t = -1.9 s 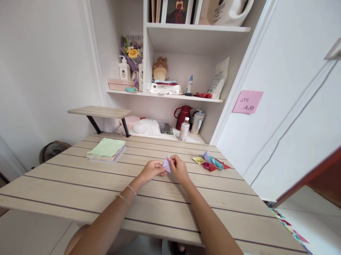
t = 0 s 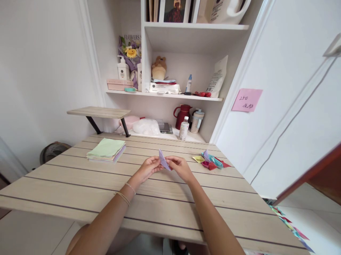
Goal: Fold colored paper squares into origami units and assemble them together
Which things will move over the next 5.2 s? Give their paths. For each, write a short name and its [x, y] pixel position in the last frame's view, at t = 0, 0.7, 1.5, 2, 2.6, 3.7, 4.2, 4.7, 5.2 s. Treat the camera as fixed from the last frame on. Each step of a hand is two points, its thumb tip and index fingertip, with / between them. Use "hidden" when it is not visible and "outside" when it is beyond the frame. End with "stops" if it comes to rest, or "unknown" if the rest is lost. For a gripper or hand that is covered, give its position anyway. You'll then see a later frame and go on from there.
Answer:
left hand: [161, 162]/[162, 161] [162, 164]/[164, 161] [163, 164]/[165, 163] [164, 166]/[164, 165] [163, 165]/[164, 162] [165, 166]/[163, 159] [164, 165]/[164, 162] [165, 169]/[162, 166] [164, 165]/[165, 161]

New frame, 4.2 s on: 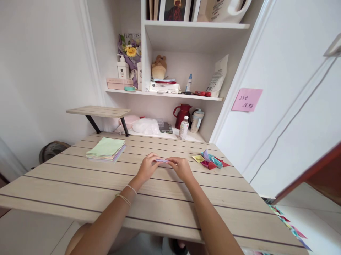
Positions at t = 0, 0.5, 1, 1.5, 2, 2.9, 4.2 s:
lavender origami paper: [161, 160] [162, 163] [165, 163] [164, 163] [163, 164] [162, 167] [159, 161]

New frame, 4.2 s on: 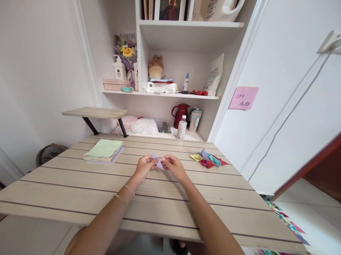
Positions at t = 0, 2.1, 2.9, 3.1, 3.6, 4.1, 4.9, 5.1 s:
lavender origami paper: [157, 161] [210, 153] stops
light green origami paper: [103, 149] [116, 143] [166, 150] [163, 154] [160, 154] [158, 155] [163, 152] [161, 154]
left hand: [158, 160]/[157, 160] [131, 150]/[132, 147] [157, 161]/[152, 149] [157, 160]/[157, 156] [150, 153]/[146, 151] [156, 159]/[158, 157] [156, 158]/[151, 149] [152, 154]/[162, 158]
right hand: [164, 161]/[163, 161] [177, 157]/[181, 146] [173, 156]/[171, 157] [170, 158]/[169, 159] [171, 156]/[174, 150] [161, 174]/[160, 157] [167, 161]/[166, 160] [167, 162]/[166, 160]

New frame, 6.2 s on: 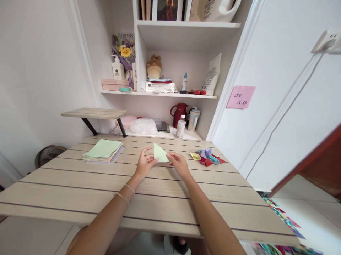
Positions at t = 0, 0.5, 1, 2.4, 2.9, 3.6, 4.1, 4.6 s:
light green origami paper: [160, 154] [161, 157] [163, 162] [163, 171] [161, 170] [161, 163] [161, 159] [159, 158]
left hand: [159, 161]/[152, 149] [160, 162]/[159, 160] [160, 164]/[160, 164] [159, 167]/[160, 163] [159, 164]/[159, 162] [156, 158]/[156, 159] stops
right hand: [168, 157]/[166, 155] [165, 160]/[165, 161] [166, 160]/[165, 160] [168, 169]/[161, 165] [165, 165]/[164, 165] [168, 160]/[166, 159] [166, 162]/[164, 157] [166, 159]/[165, 158]

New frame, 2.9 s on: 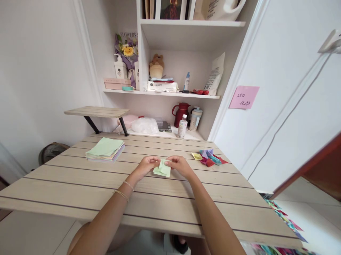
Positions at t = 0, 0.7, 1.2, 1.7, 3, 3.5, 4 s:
light green origami paper: [163, 169] [162, 162] [162, 158] [161, 157] [164, 161] stops
right hand: [166, 164]/[166, 164] [169, 159]/[167, 158] [167, 161]/[166, 156] [168, 158]/[166, 158] [167, 163]/[162, 160] [169, 162]/[164, 159] [168, 159]/[166, 159]

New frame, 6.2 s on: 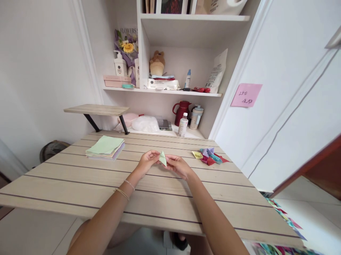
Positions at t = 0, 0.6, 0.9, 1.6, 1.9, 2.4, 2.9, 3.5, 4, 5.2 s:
light green origami paper: [163, 159] [163, 157] [161, 157] [164, 159] [161, 157] [162, 163] [160, 164] [158, 159] [162, 157] [168, 150]
left hand: [160, 158]/[160, 155] [159, 158]/[159, 154] [158, 157]/[158, 153] [163, 160]/[163, 157] [161, 159]/[162, 158] [161, 160]/[162, 162] [160, 157]/[160, 158] [157, 154]/[154, 155] [162, 160]/[159, 159] [154, 153]/[156, 150]
right hand: [167, 160]/[163, 158] [166, 157]/[162, 155] [166, 159]/[162, 154] [169, 159]/[166, 157] [168, 160]/[164, 157] [165, 161]/[165, 162] [163, 164]/[162, 166] [157, 163]/[158, 160] [164, 161]/[163, 161] [179, 153]/[178, 152]

